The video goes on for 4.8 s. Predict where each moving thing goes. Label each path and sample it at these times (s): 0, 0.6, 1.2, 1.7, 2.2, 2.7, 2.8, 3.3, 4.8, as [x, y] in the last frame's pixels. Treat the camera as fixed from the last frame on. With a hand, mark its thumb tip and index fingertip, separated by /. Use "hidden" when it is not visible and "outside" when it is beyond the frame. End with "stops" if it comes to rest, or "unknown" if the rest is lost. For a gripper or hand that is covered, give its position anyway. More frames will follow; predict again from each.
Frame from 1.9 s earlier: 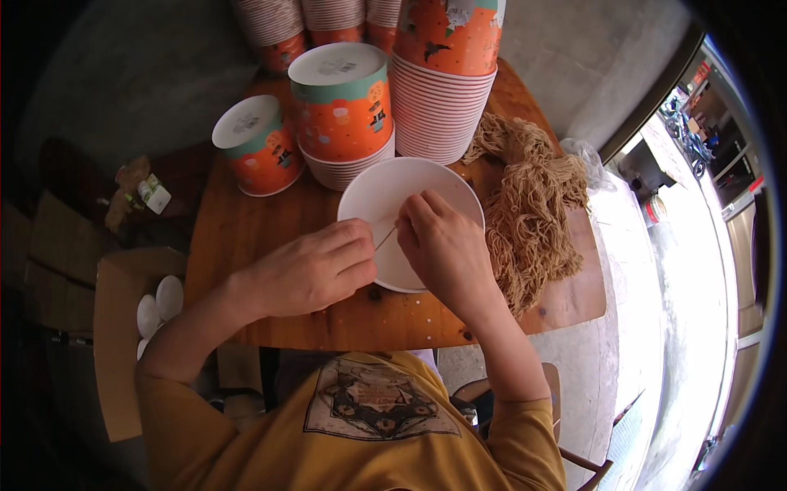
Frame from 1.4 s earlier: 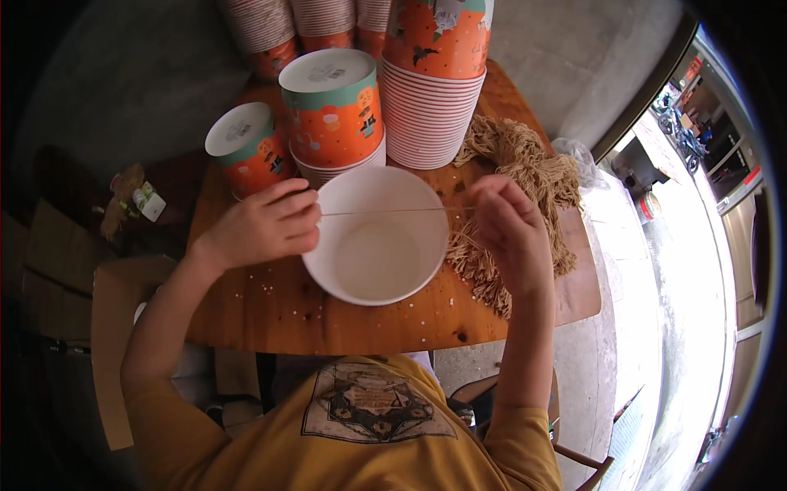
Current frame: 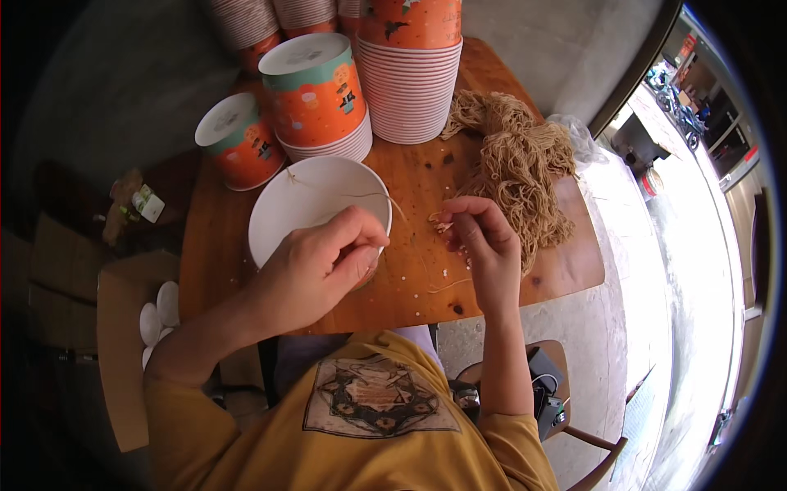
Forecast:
piece of twine: [396, 209] [402, 221] [397, 233] [391, 238] [394, 241] [392, 240] [392, 240] [388, 215] [392, 204]
left hand: [372, 255]/[375, 245] [445, 277]/[453, 264] [397, 292]/[397, 286] [326, 298]/[335, 271] [334, 292]/[345, 264] [337, 268]/[353, 255] [340, 270]/[349, 264] [359, 242]/[359, 247] [389, 221]/[389, 230]
right hand: [462, 215]/[449, 208] [484, 254]/[478, 247] [403, 305]/[409, 301] [361, 296]/[368, 303] [363, 292]/[368, 298] [360, 285]/[363, 287] [359, 284]/[362, 286] [370, 266]/[384, 255] [403, 233]/[408, 222]

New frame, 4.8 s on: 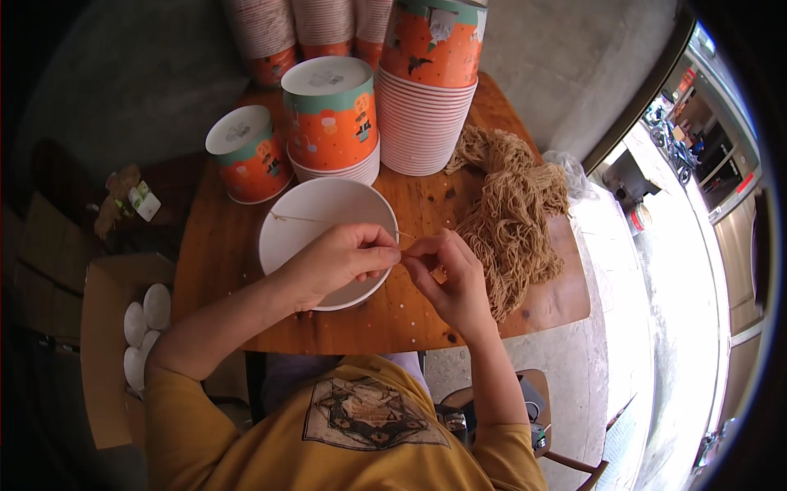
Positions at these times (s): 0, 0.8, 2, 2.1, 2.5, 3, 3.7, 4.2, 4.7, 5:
piece of twine: [401, 237] [404, 251] [406, 244] [406, 245] [403, 247] [402, 249] [397, 264] [397, 264] [399, 270] [399, 278]
left hand: [397, 253]/[396, 260] [393, 262]/[401, 249] [389, 272]/[387, 263] [389, 273]/[387, 264] [385, 274]/[381, 267] [385, 271]/[385, 258] [387, 274]/[391, 238] [392, 274]/[394, 241] [384, 274]/[387, 264] [377, 274]/[382, 268]
right hand: [409, 265]/[415, 255] [407, 272]/[413, 261] [401, 280]/[414, 280] [400, 283]/[414, 283] [396, 286]/[411, 285] [393, 286]/[406, 283] [404, 281]/[410, 268] [404, 282]/[407, 268] [403, 281]/[409, 272] [410, 287]/[416, 281]

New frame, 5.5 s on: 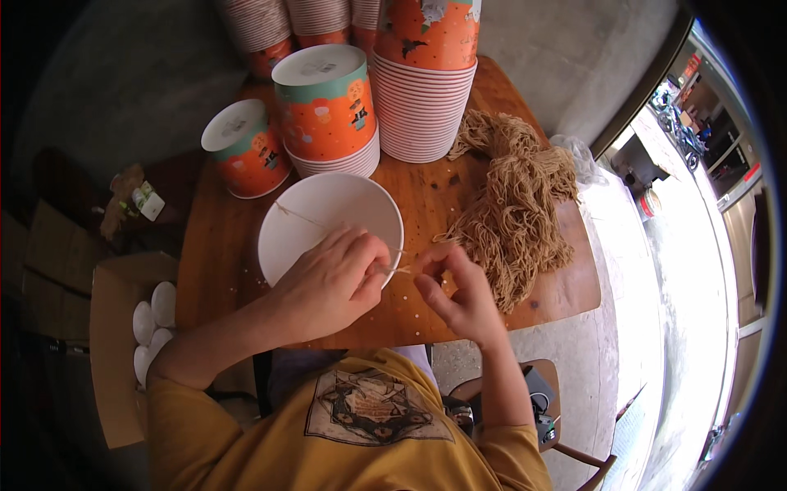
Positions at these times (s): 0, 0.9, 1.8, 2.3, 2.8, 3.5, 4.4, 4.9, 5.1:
orange paper bucket: [330, 231] [359, 229] [361, 234] [358, 231] [360, 232] [264, 298] [197, 83] [216, 65] [222, 82]
piece of twine: [398, 263] [352, 253] [348, 255] [346, 253] [352, 259] [305, 274] [188, 152] [210, 159] hidden
left hand: [374, 275]/[374, 267] [340, 279]/[333, 277] [324, 287]/[322, 279] [334, 297]/[327, 282] [327, 295]/[327, 284] [221, 258]/[233, 237] [171, 164]/[177, 153] [197, 142]/[209, 143] [191, 137]/[193, 131]
right hand: [421, 279]/[426, 268] [366, 253]/[366, 247] [371, 243]/[374, 239] [367, 245]/[370, 240] [369, 249]/[370, 243] [324, 329]/[320, 304] [255, 86]/[229, 99] [271, 80]/[242, 91] [274, 94]/[253, 103]

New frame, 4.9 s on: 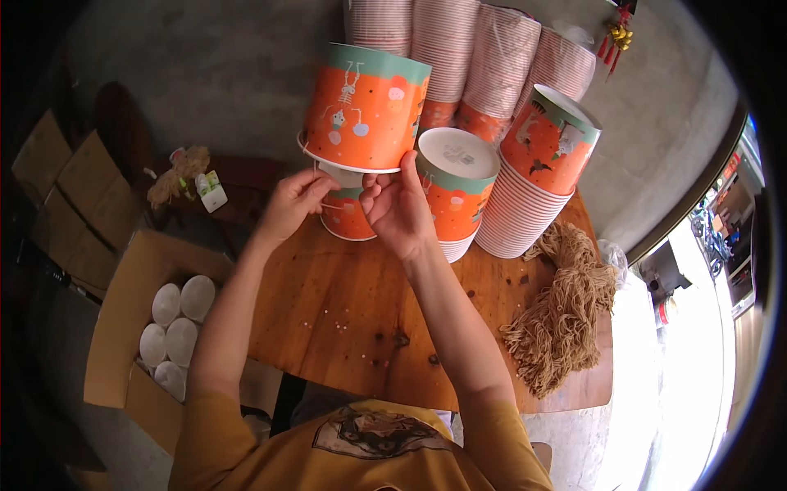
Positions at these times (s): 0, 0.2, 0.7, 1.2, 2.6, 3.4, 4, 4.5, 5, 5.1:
orange paper bucket: [364, 110] [355, 125] [356, 157] [355, 163] [385, 179] stops
orange paper bucket: [454, 184] [454, 184] [454, 184] [444, 182] [485, 301] [467, 296] [556, 317] [540, 317] [489, 308] [489, 310]
short stack of orange paper buckets: [449, 236] [449, 236] [449, 236] [449, 236] [449, 236] [449, 236] [444, 201] [443, 202] [434, 197] [469, 207]
left hand: [315, 175]/[324, 180] [295, 160]/[296, 155] [292, 203]/[292, 180] [345, 209]/[324, 170] [458, 303]/[484, 281] [425, 309]/[434, 298] [415, 178]/[427, 161] [401, 169]/[406, 161] [386, 123]/[393, 121] [417, 151]/[424, 145]
right hand: [412, 151]/[382, 149] [402, 159]/[377, 158] [366, 222]/[366, 220] [445, 179]/[457, 166] [505, 338]/[511, 327] [510, 325]/[499, 317] [552, 360]/[543, 341] [553, 364]/[542, 343] [534, 346]/[524, 343] [530, 346]/[521, 342]

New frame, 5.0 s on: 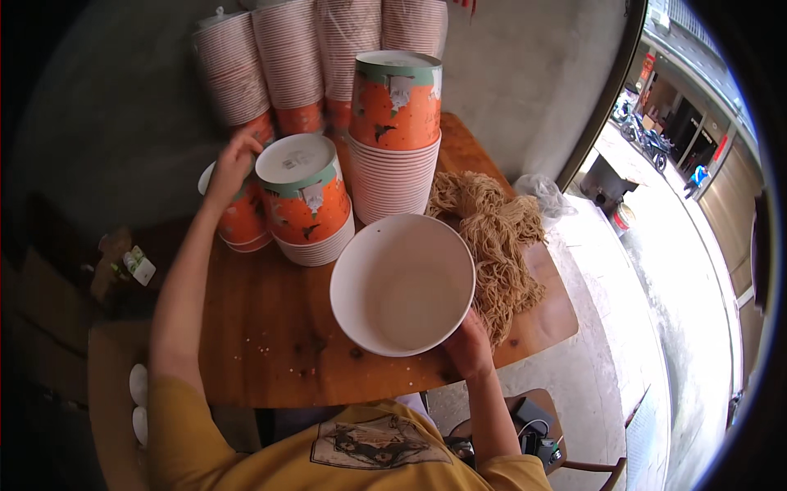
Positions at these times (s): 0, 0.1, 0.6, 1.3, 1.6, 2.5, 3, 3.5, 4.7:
orange paper bucket: [403, 285] [405, 286] [382, 281] [366, 291] [368, 288] [358, 277] stops
piece of twine: hidden hidden hidden hidden hidden hidden [449, 297] [436, 315] [423, 348]
left hand: [253, 147]/[258, 143] [274, 164]/[279, 157] [370, 310]/[382, 297] [380, 323]/[380, 319] [392, 323]/[391, 318] [386, 329]/[378, 322] [419, 367]/[445, 346] [406, 380]/[424, 366] [356, 352]/[372, 385]
right hand: [466, 307]/[454, 307] [462, 308]/[451, 308] [441, 306]/[430, 307] [424, 314]/[420, 310] [404, 345]/[407, 319] [475, 290]/[480, 289] [433, 356]/[442, 356] [421, 382]/[428, 379] [386, 382]/[386, 379]

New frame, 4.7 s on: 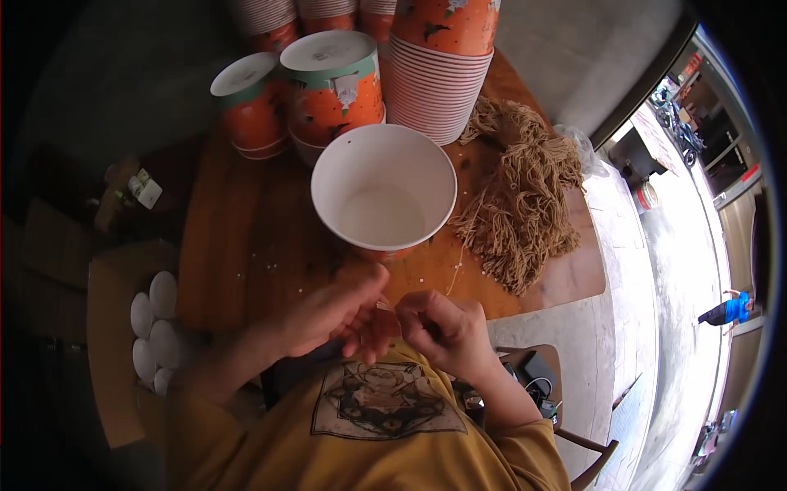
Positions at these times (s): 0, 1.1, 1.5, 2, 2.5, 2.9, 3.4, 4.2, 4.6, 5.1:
piece of twine: [454, 276] [430, 279] [423, 241] [422, 237] [425, 232] [430, 212] [435, 216] [449, 216] [450, 210] [453, 220]
left hand: [375, 275]/[389, 318] [401, 281]/[397, 269] [398, 249]/[411, 222] [401, 248]/[414, 220] [413, 222]/[410, 225] [414, 202]/[416, 198] [426, 227]/[435, 208] [440, 223]/[441, 227] [440, 221]/[442, 224] [432, 230]/[439, 219]
right hand: [407, 315]/[408, 311] [423, 284]/[429, 283] [418, 246]/[429, 246] [418, 238]/[432, 239] [416, 236]/[430, 236] [430, 227]/[439, 218] [439, 211]/[437, 211] [475, 191]/[461, 190] [442, 239]/[454, 233] [465, 233]/[467, 216]

